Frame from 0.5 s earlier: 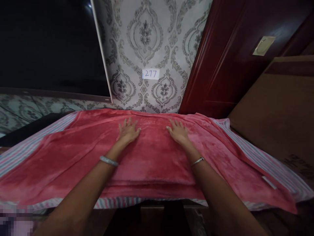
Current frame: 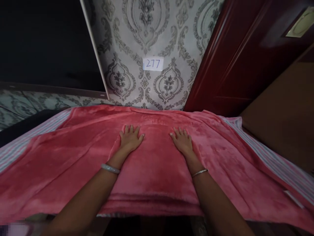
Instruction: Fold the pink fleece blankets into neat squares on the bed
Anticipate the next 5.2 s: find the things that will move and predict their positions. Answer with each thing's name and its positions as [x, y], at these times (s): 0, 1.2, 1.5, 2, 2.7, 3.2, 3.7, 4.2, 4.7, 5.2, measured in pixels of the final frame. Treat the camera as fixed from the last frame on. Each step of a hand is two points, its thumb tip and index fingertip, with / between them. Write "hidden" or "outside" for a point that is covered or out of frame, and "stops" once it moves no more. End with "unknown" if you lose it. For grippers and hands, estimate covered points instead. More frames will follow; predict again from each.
folded pink fleece blanket: [154, 156] [154, 156] [154, 156] [154, 156] [154, 156] [154, 156] [154, 156] [156, 155] [157, 155] [165, 146]
left hand: [143, 134]/[138, 127] [158, 149]/[158, 137] [158, 149]/[157, 137] [150, 156]/[150, 142] [138, 164]/[139, 150] [132, 171]/[135, 157] [115, 190]/[118, 173] [103, 191]/[117, 173] [102, 189]/[111, 177] [70, 138]/[77, 120]
right hand: [171, 133]/[174, 128] [165, 142]/[164, 135] [165, 142]/[164, 134] [171, 149]/[170, 138] [177, 161]/[175, 149] [184, 169]/[180, 156] [201, 198]/[198, 178] [211, 199]/[203, 175] [212, 198]/[202, 175] [269, 152]/[273, 137]

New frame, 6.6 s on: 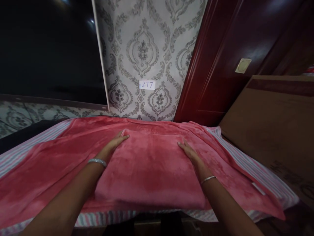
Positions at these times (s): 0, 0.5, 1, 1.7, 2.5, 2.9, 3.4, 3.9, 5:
left hand: [131, 135]/[130, 132] [126, 133]/[123, 134] [120, 159]/[116, 146] [127, 148]/[126, 139] [144, 141]/[142, 140] [144, 141]/[142, 139] [136, 138]/[134, 138] [132, 137]/[130, 139] [155, 152]/[155, 141]

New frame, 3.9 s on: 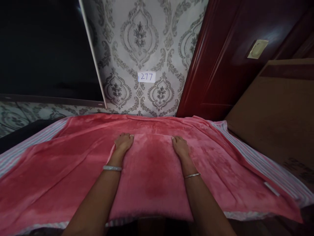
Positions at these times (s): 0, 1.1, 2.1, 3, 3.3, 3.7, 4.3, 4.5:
left hand: [132, 135]/[130, 137] [157, 151]/[157, 139] [155, 150]/[158, 142] [161, 207]/[165, 180] [161, 207]/[166, 182] [139, 190]/[145, 169] [129, 182]/[130, 164] [129, 182]/[130, 164]
right hand: [173, 138]/[172, 137] [161, 144]/[157, 137] [158, 153]/[157, 144] [158, 154]/[158, 144] [159, 154]/[158, 144] [163, 174]/[161, 158] [167, 184]/[164, 166] [165, 172]/[161, 158]

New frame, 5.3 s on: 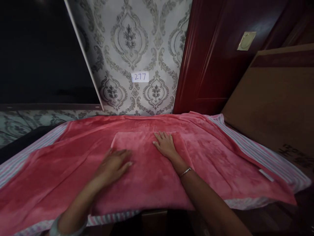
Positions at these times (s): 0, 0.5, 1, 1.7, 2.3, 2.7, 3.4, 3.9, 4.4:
left hand: [131, 163]/[133, 152] [143, 141]/[141, 134] [143, 141]/[141, 134] [135, 138]/[131, 137] [138, 136]/[136, 132] [157, 147]/[157, 137] [157, 148]/[157, 138] [155, 146]/[154, 137] [138, 139]/[134, 136]
right hand: [153, 142]/[154, 133] [153, 142]/[154, 134] [157, 139]/[157, 134] [168, 138]/[168, 134] [167, 138]/[168, 134] [167, 138]/[168, 134] [158, 142]/[158, 135] stops

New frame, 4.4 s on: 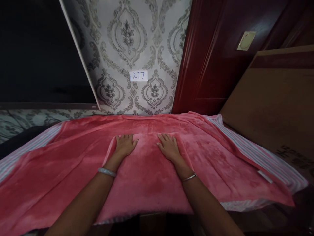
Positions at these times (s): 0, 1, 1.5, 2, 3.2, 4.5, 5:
left hand: [137, 140]/[132, 137] [136, 140]/[133, 136] [142, 143]/[143, 136] [143, 146]/[143, 137] [149, 153]/[151, 140] [141, 151]/[142, 139] unknown
right hand: [158, 142]/[158, 136] [166, 140]/[167, 135] [166, 140]/[167, 135] [158, 141]/[157, 133] [154, 145]/[154, 136] stops

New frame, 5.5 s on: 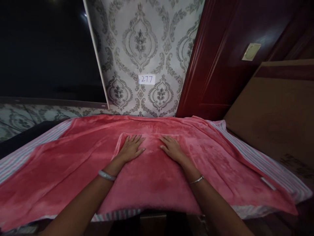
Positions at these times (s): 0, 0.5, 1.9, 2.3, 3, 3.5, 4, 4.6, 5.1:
left hand: [144, 149]/[145, 138] [145, 148]/[145, 138] [146, 148]/[151, 145] [152, 152]/[154, 143] [155, 154]/[158, 144] [159, 159]/[164, 150] stops

